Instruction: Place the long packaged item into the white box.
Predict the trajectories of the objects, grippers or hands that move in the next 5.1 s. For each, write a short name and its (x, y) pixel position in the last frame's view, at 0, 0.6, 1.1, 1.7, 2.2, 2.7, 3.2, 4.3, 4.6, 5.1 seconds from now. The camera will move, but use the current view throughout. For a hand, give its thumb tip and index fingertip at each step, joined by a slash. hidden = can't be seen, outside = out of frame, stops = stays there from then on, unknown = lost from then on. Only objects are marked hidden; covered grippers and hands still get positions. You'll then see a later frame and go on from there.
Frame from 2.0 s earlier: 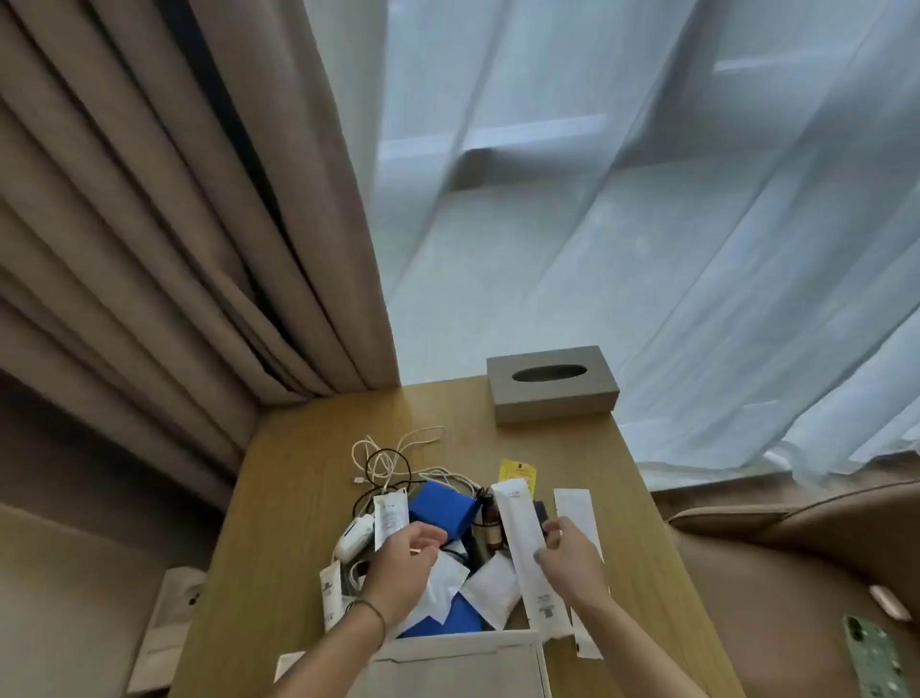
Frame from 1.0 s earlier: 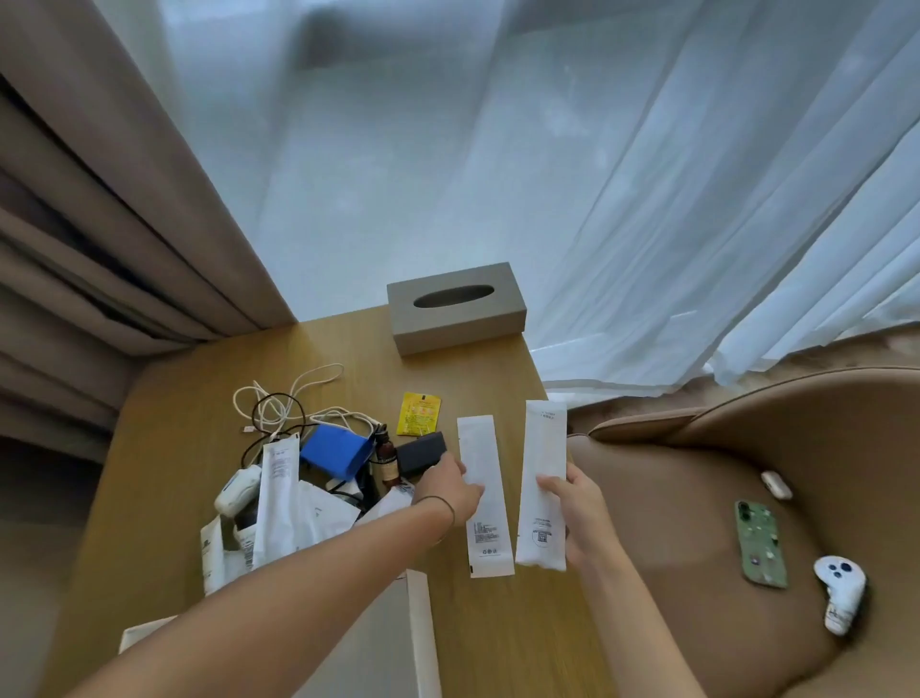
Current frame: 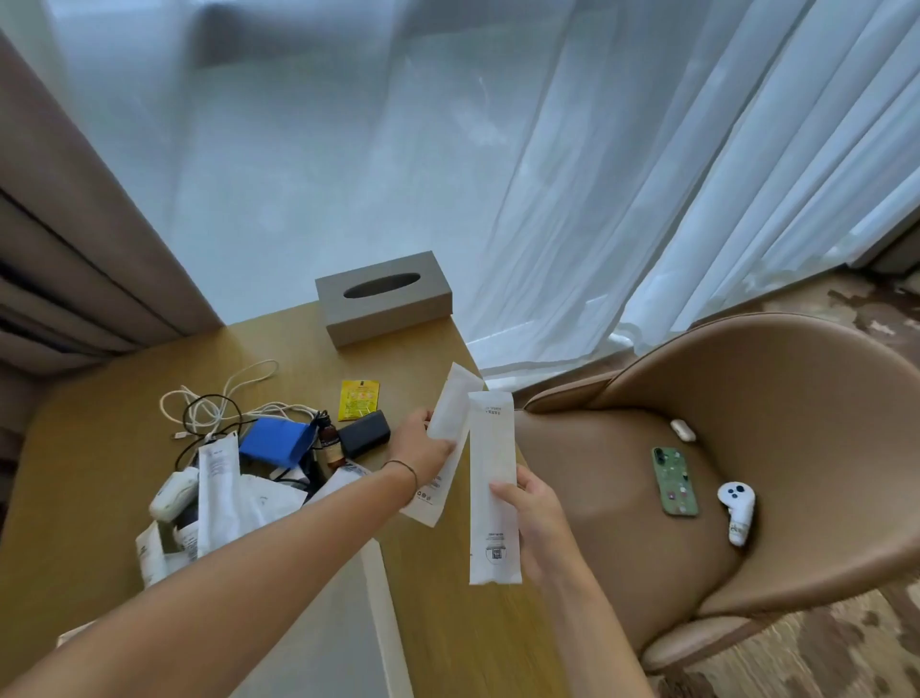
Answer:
long white packet: (493, 486) (354, 585) outside outside outside stops
long white packet: (446, 439) (167, 586) outside outside outside outside (298, 693) outside stops
long white padded packet: (218, 494) (218, 494) (218, 494) (218, 494) (218, 494) (218, 494) (218, 494) (220, 492) (222, 480) (258, 515)
small white sachet: hidden hidden hidden hidden hidden hidden hidden hidden (135, 561) (237, 540)
left hand: (453, 439)/(440, 419) (256, 514)/(257, 503) (69, 669)/(70, 652) (44, 690)/(48, 672) outside (290, 673)/(290, 662) (316, 673)/(279, 685) (32, 617)/(44, 626) (80, 561)/(93, 568) (216, 562)/(252, 505)
right hand: (488, 486)/(480, 473) (375, 570)/(371, 537) outside/(243, 661) (257, 691)/(281, 675) (289, 641)/(301, 668) (258, 644)/(253, 671) (253, 633)/(250, 655) (209, 508)/(219, 469) (194, 498)/(203, 472) (219, 501)/(222, 498)

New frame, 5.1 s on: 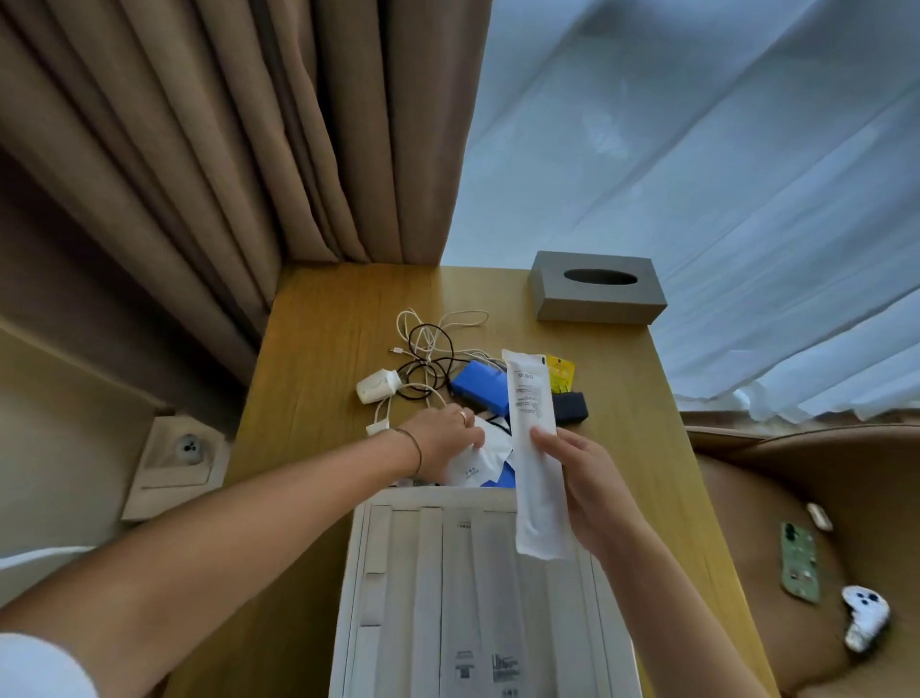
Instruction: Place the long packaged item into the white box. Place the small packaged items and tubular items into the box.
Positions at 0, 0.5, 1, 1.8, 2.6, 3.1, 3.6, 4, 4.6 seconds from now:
long white padded packet: (536, 453) (558, 575) (535, 608) (525, 597) (528, 623) stops
small white sachet: (469, 463) (474, 443) (467, 470) (442, 592) (475, 642) (478, 653) (472, 644) stops
small white sachet: (496, 443) (496, 443) (496, 443) (496, 443) (496, 443) (496, 443) (471, 441) (478, 420) (596, 421)
left hand: (446, 475)/(478, 438) (474, 436)/(479, 425) (477, 448)/(472, 432) (453, 574)/(453, 560) (474, 620)/(469, 603) (481, 604)/(487, 565) (405, 490)/(420, 480) (378, 446)/(393, 440) (515, 438)/(525, 436)
right hand: (528, 431)/(517, 428) (554, 521)/(542, 529) (532, 574)/(540, 601) (524, 581)/(524, 591) (520, 571)/(518, 579) (508, 466)/(505, 472) (473, 448)/(478, 408) (476, 414)/(483, 398) (589, 411)/(592, 401)

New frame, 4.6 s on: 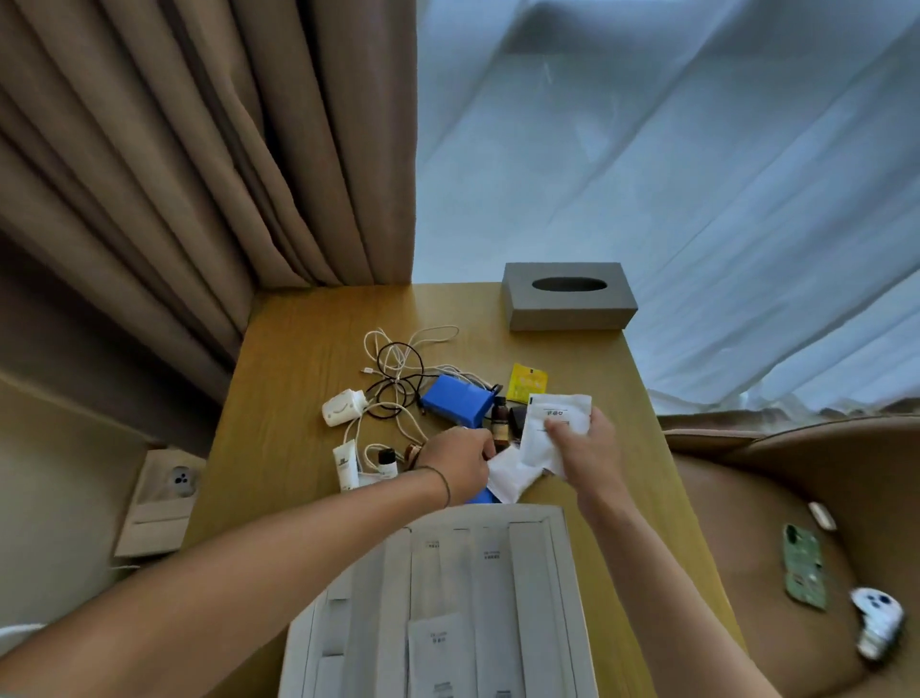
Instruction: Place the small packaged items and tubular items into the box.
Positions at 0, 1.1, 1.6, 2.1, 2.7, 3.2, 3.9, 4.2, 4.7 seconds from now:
small white sachet: (555, 432) (554, 519) (442, 594) (434, 589) hidden hidden (434, 581) stops
pinkish sachet with striped edge: (510, 472) (489, 440) (357, 505) (362, 568) (466, 589) (494, 592) (485, 591) stops
left hand: (479, 453)/(491, 451) (484, 448)/(470, 421) (379, 508)/(362, 476) (364, 561)/(366, 535) (466, 576)/(461, 564) (497, 576)/(474, 551) (410, 495)/(417, 487) (330, 452)/(339, 450) (327, 462)/(324, 442)
right hand: (549, 422)/(552, 412) (548, 526)/(541, 476) (449, 589)/(452, 573) (449, 570)/(460, 566) (538, 543)/(538, 554) (549, 559)/(545, 567) (429, 458)/(424, 468) (391, 449)/(394, 442) (385, 438)/(401, 442)

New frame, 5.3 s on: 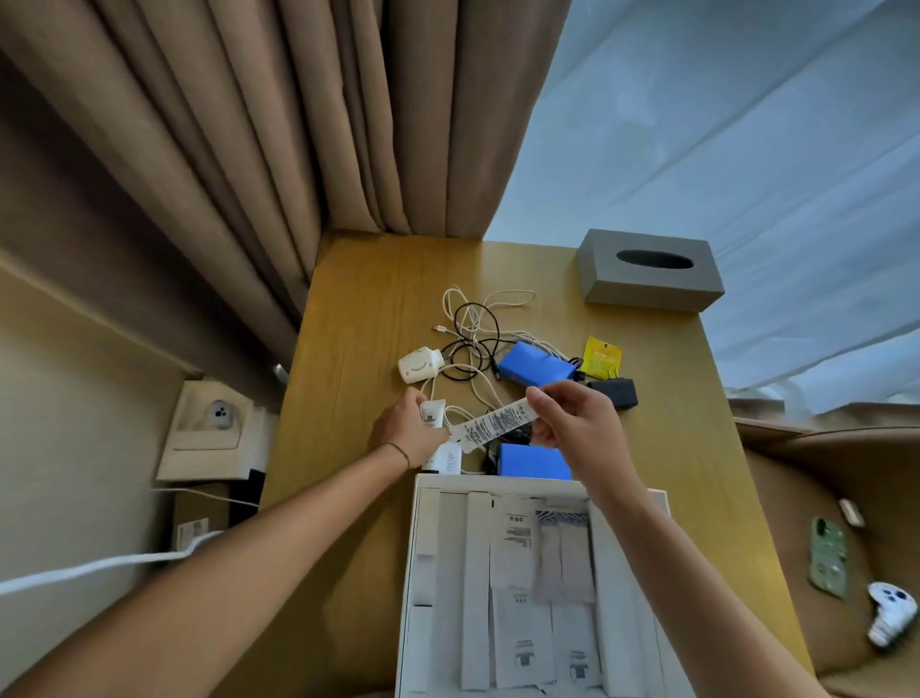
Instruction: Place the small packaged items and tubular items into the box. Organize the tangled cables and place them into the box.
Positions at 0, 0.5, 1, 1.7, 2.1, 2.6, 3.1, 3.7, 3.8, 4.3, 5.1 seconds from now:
white tube with black cap: (496, 423) (476, 551) (459, 635) (448, 649) hidden hidden hidden (449, 573) stops
white tube with black cap: (433, 422) (409, 414) (380, 522) (443, 613) (465, 631) (462, 660) (463, 623) stops
white charging cable: (474, 389) (474, 389) (474, 389) (474, 389) (474, 389) (474, 389) (474, 389) (474, 389) (474, 389) (472, 394) (496, 408)
left hand: (448, 433)/(429, 403) (422, 399)/(394, 359) (394, 487)/(373, 449) (465, 587)/(445, 535) (472, 587)/(474, 556) (453, 593)/(457, 573) (507, 569)/(508, 550) (461, 418)/(474, 419) (445, 426)/(468, 416) (443, 412)/(448, 412) (515, 395)/(490, 407)
right hand: (528, 393)/(523, 405) (481, 490)/(481, 487) (443, 579)/(458, 576) (449, 589)/(440, 566) (507, 548)/(492, 543) (518, 563)/(501, 562) (523, 526)/(507, 528) (535, 413)/(517, 412) (529, 412)/(515, 410) (540, 437)/(524, 431) (542, 422)/(529, 416)

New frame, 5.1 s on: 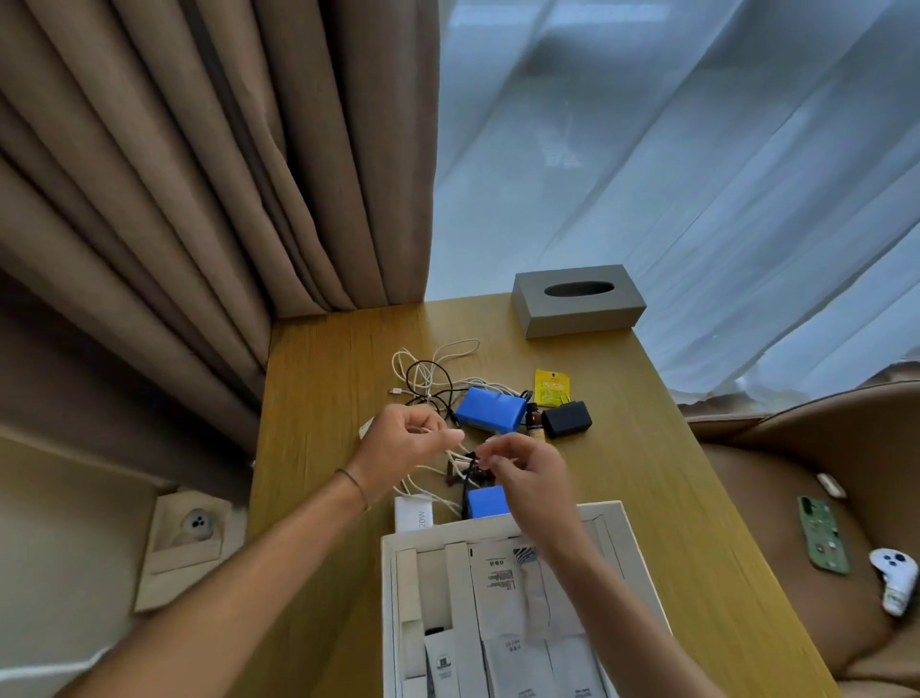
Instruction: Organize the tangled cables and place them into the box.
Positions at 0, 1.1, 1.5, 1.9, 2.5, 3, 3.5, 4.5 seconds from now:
white charging cable: (448, 452) (359, 406) (431, 443) (358, 385) (349, 423) (432, 399) (387, 443) (489, 537)
left hand: (458, 436)/(436, 452) (278, 270)/(323, 296) (488, 445)/(433, 499) (295, 344)/(364, 373) (348, 360)/(376, 408) (427, 399)/(469, 425) (352, 350)/(387, 391) (509, 528)/(505, 579)
right hand: (488, 456)/(473, 453) (442, 424)/(443, 463) (436, 419)/(457, 462) (415, 457)/(408, 496) (441, 450)/(456, 482) (483, 373)/(474, 408) (423, 508)/(434, 549) (516, 509)/(530, 539)

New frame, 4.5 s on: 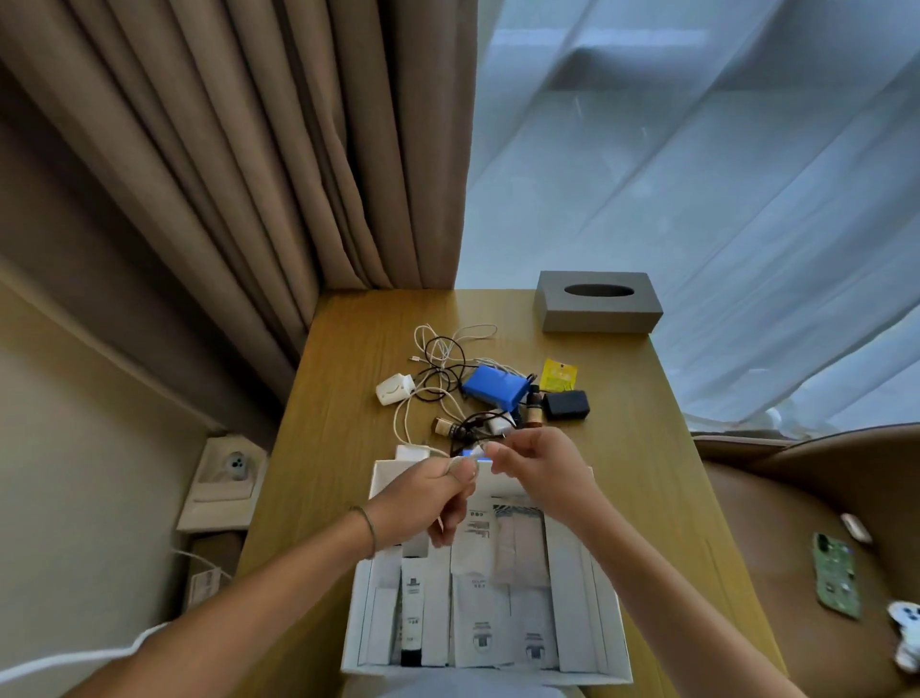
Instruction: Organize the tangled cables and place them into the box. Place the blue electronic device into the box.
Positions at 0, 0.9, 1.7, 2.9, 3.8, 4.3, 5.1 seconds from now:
white charging cable: (460, 468) (477, 527) (510, 632) (477, 626) stops
blue battery pack with black lead: (477, 453) (477, 453) (477, 453) (488, 464) (506, 406) (507, 393) (498, 586)
left hand: (474, 456)/(465, 497) (491, 529)/(484, 541) (544, 610)/(528, 583) (427, 416)/(432, 421) (474, 395)/(474, 392) (476, 375)/(484, 367) (481, 577)/(486, 552)
right hand: (484, 443)/(492, 471) (518, 518)/(502, 513) (535, 532)/(516, 527) (492, 468)/(480, 444) (504, 408)/(486, 380) (551, 357)/(555, 346) (535, 478)/(517, 477)

